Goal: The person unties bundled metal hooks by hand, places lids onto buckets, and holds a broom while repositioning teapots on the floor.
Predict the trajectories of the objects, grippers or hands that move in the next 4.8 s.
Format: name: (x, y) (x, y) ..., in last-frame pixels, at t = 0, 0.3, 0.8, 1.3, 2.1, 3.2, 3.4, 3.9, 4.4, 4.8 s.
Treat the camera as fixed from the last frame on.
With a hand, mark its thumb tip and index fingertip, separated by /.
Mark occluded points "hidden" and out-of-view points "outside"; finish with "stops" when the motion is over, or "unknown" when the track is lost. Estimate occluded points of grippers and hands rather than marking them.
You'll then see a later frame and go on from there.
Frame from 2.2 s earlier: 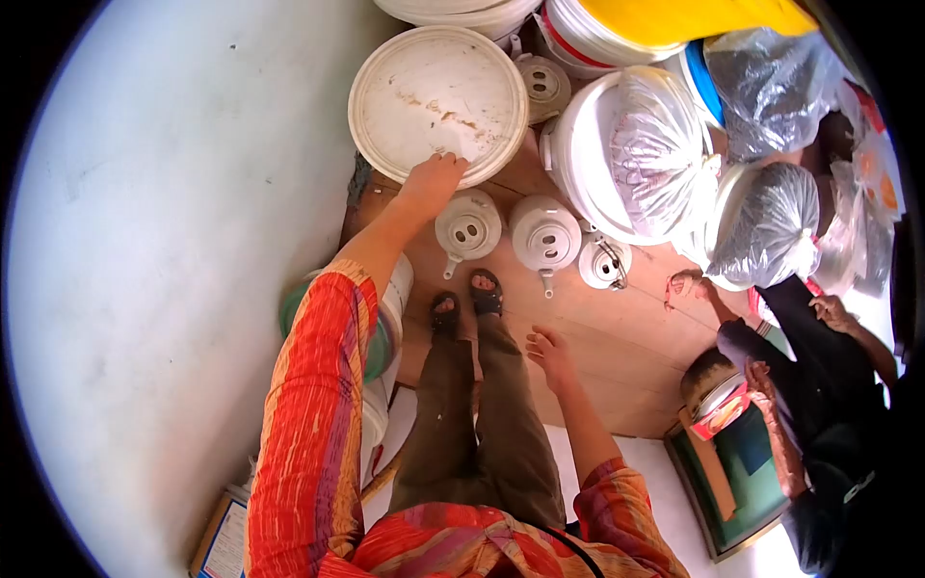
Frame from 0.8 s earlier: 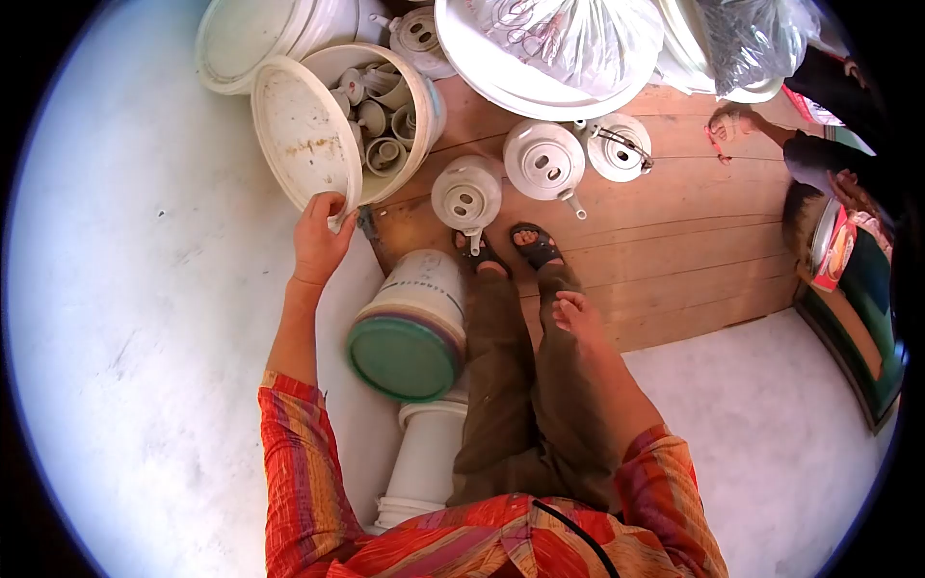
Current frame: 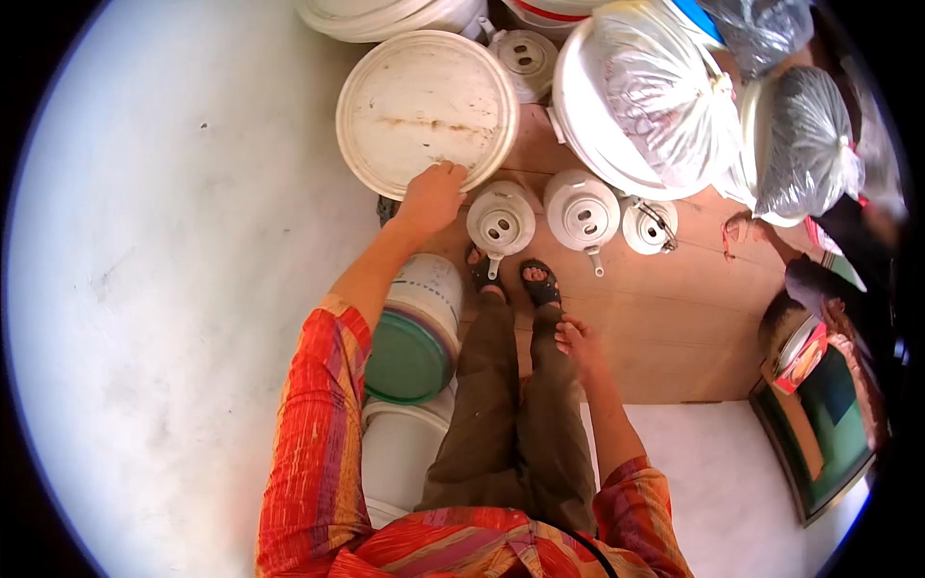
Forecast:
round white bucket lid: (426, 114) (415, 112) (400, 138) (419, 196) (520, 326) (810, 437) (765, 423) (786, 439) (764, 410) (622, 366)
left hand: (467, 194)/(466, 177) (455, 195)/(456, 178) (423, 222)/(431, 208) (438, 277)/(438, 263) (455, 280)/(447, 269) (732, 373)/(720, 370) (767, 377)/(758, 374) (709, 363)/(697, 358) (642, 355)/(635, 357) (546, 389)/(545, 372)
right hand: (567, 325)/(563, 318) (549, 313)/(544, 306) (482, 172)/(499, 171) (494, 237)/(496, 229) (585, 381)/(586, 366) (786, 472)/(793, 472) (754, 449)/(766, 442) (763, 448)/(780, 441) (765, 446)/(779, 433) (688, 423)/(689, 406)

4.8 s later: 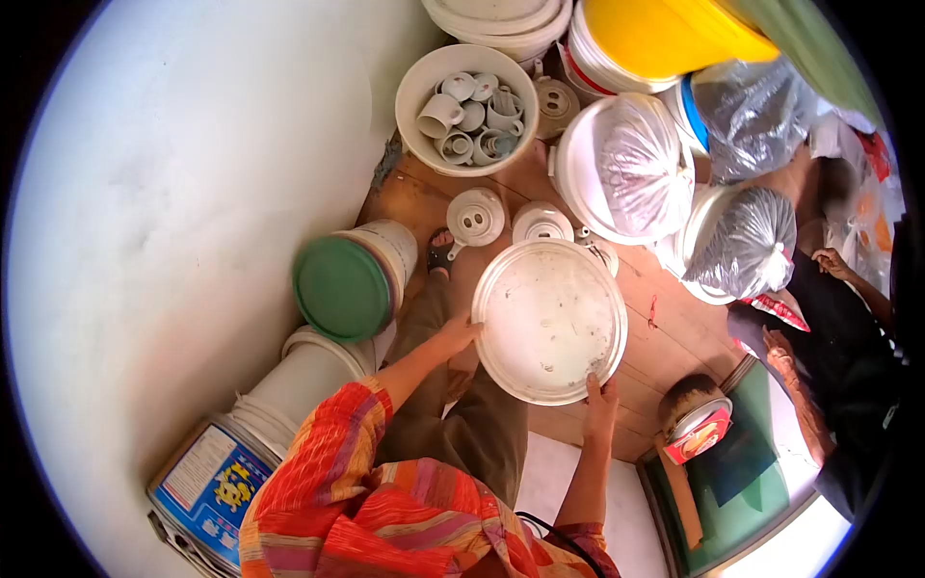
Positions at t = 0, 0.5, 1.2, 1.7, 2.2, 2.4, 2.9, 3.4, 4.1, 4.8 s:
round white bucket lid: (549, 321) (452, 260) (421, 182) (414, 153) (433, 88) (433, 90) (432, 94) (440, 102) (427, 139) (422, 133)
white bucket of cups: (467, 111) (467, 111) (467, 111) (467, 111) (467, 111) (467, 111) (467, 111) (448, 120) (432, 155) (431, 152)
left hand: (486, 324)/(486, 317) (395, 286)/(394, 277) (377, 230)/(377, 221) (379, 204)/(378, 199) (402, 131)/(397, 128) (404, 131)/(398, 128) (406, 137)/(392, 126) (412, 132)/(415, 134) (387, 150)/(388, 156) (381, 114)/(397, 121)
right hand: (591, 375)/(593, 367) (511, 322)/(527, 316) (500, 230)/(514, 220) (497, 184)/(510, 174) (517, 127)/(533, 124) (520, 126)/(536, 124) (527, 133)/(545, 130) (522, 129)/(532, 134) (501, 167)/(492, 174) (514, 135)/(506, 133)

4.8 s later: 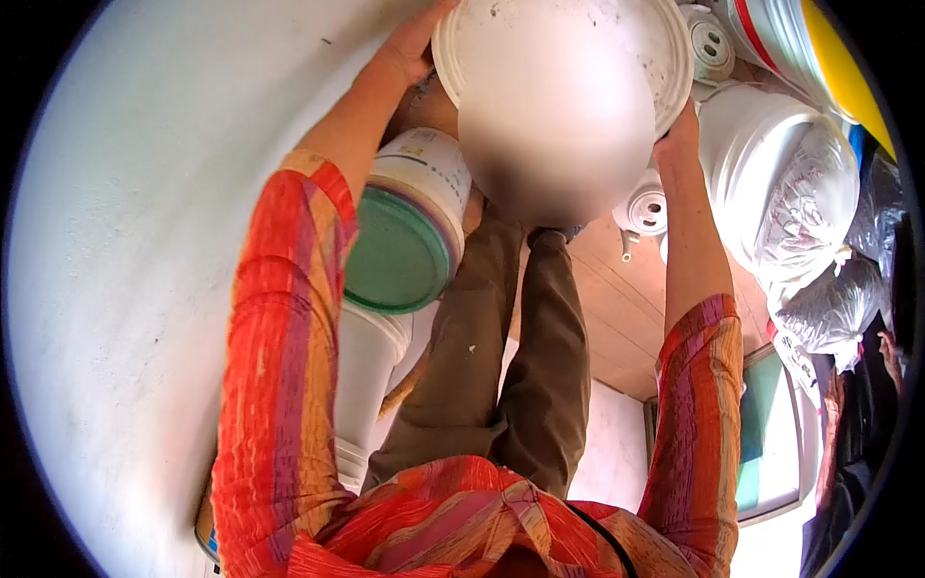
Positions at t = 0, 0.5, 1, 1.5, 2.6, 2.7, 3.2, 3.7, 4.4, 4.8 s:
round white bucket lid: (561, 51) (605, 55) outside (313, 521) (277, 461) (280, 457) (278, 457) (284, 492) stops
white bucket of cups: (556, 79) (598, 108) outside (334, 424) (314, 357) (316, 350) (316, 342) (341, 386) stops
left hand: outside/(482, 3) outside (238, 483)/(264, 426) (246, 485)/(257, 456) (240, 443)/(252, 419) (242, 439)/(254, 416) (238, 431)/(213, 416) (523, 562)/(527, 551) (563, 336)/(562, 317) (549, 332)/(545, 321)
right hand: (680, 85)/(663, 73) (772, 82)/(743, 59) (802, 544)/(771, 521) (420, 523)/(415, 506) (328, 447)/(345, 433) (328, 446)/(346, 434) (344, 429)/(361, 414) (642, 373)/(632, 360) (664, 392)/(659, 383) (755, 405)/(773, 386)

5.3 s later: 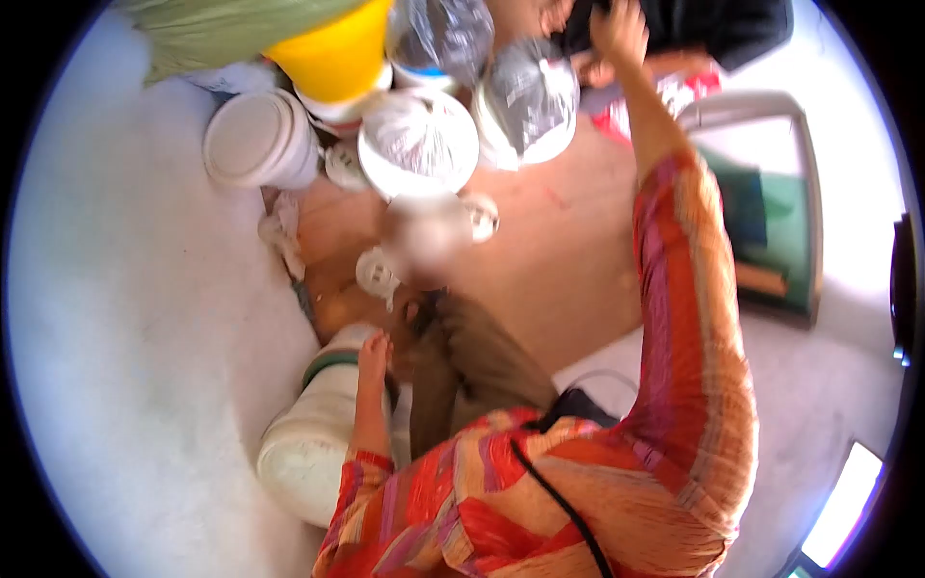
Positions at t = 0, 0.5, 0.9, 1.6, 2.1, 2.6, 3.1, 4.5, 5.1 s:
straw hand broom: hidden hidden hidden hidden hidden hidden (538, 445) (485, 458) (576, 410)
left hand: (382, 339)/(382, 334) (383, 342)/(383, 333) (378, 332)/(376, 319) (504, 235)/(497, 223) (600, 193)/(583, 166) (569, 166)/(550, 156) (531, 196)/(523, 189) (465, 259)/(463, 250) (470, 318)/(472, 311)
right hand: (578, 52)/(587, 39) (570, 341)/(569, 334) (661, 273)/(667, 243) (761, 242)/(756, 217) (728, 283)/(721, 269) (693, 334)/(688, 330) (527, 478)/(528, 480) (460, 512)/(464, 516) (581, 500)/(586, 491)

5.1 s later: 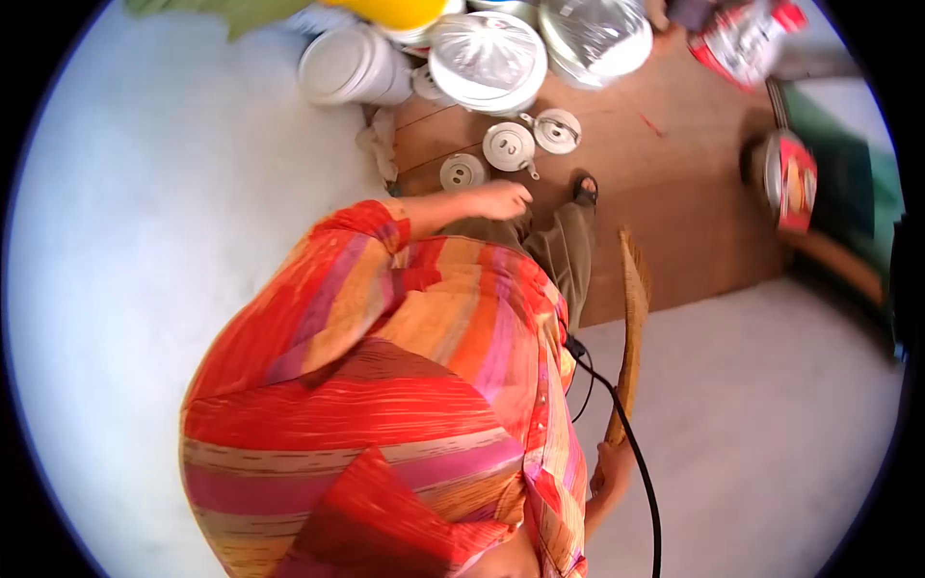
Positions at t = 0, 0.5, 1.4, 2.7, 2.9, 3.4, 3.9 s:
straw hand broom: (632, 340) (525, 221) (520, 336) (591, 291) (584, 290) (587, 268) (592, 230)
white teapot with dark handle: (556, 131) (556, 131) (556, 131) (554, 138) (553, 138) (567, 139) (588, 134)
left hand: (520, 203)/(526, 199) (536, 223)/(551, 230) (502, 319)/(515, 314) (634, 318)/(623, 325) (631, 321)/(617, 328) (634, 330)/(616, 328) (644, 288)/(620, 285)
right hand: (608, 452)/(617, 444) (668, 354)/(670, 320) (511, 236)/(515, 234) (549, 131)/(556, 133) (549, 130)/(556, 132) (565, 129)/(573, 132) (585, 131)/(592, 131)

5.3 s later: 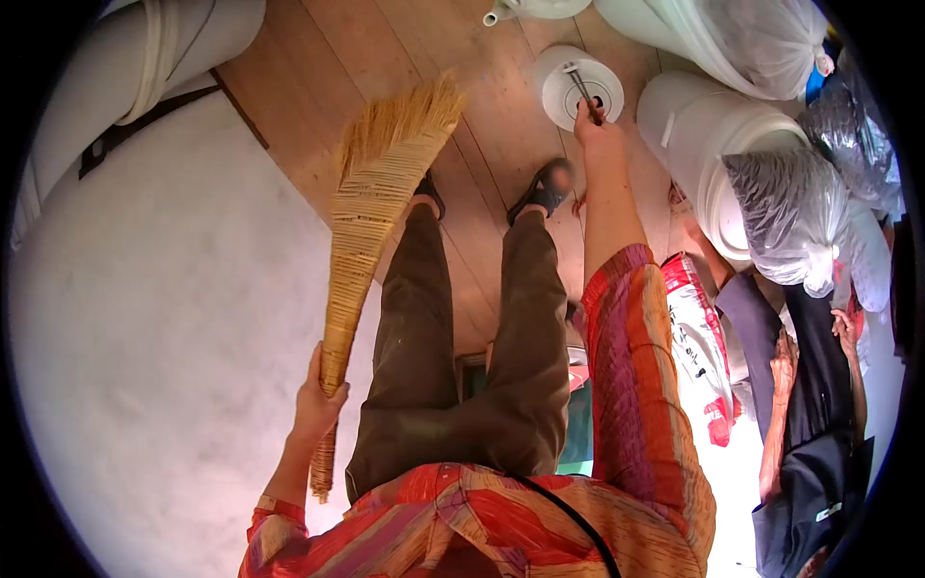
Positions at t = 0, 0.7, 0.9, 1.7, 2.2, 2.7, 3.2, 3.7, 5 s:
straw hand broom: (364, 224) (456, 209) (440, 225) (422, 179) (403, 200) (383, 199) (469, 185) (438, 238) (414, 204)
white teapot with dark handle: (578, 90) (593, 93) (591, 93) (581, 85) (579, 84) (588, 92) (607, 86) (589, 94) (592, 95)
left hand: (344, 386)/(318, 343) (389, 373)/(376, 325) (381, 390)/(366, 345) (384, 365)/(358, 316) (339, 377)/(324, 332) (322, 362)/(310, 317) (397, 342)/(383, 293) (359, 394)/(351, 344) (367, 368)/(344, 319)
right hand: (603, 112)/(600, 108) (616, 114)/(625, 114) (601, 117)/(608, 118) (587, 102)/(590, 111) (585, 102)/(590, 107) (607, 118)/(615, 115) (613, 120)/(623, 116) stops

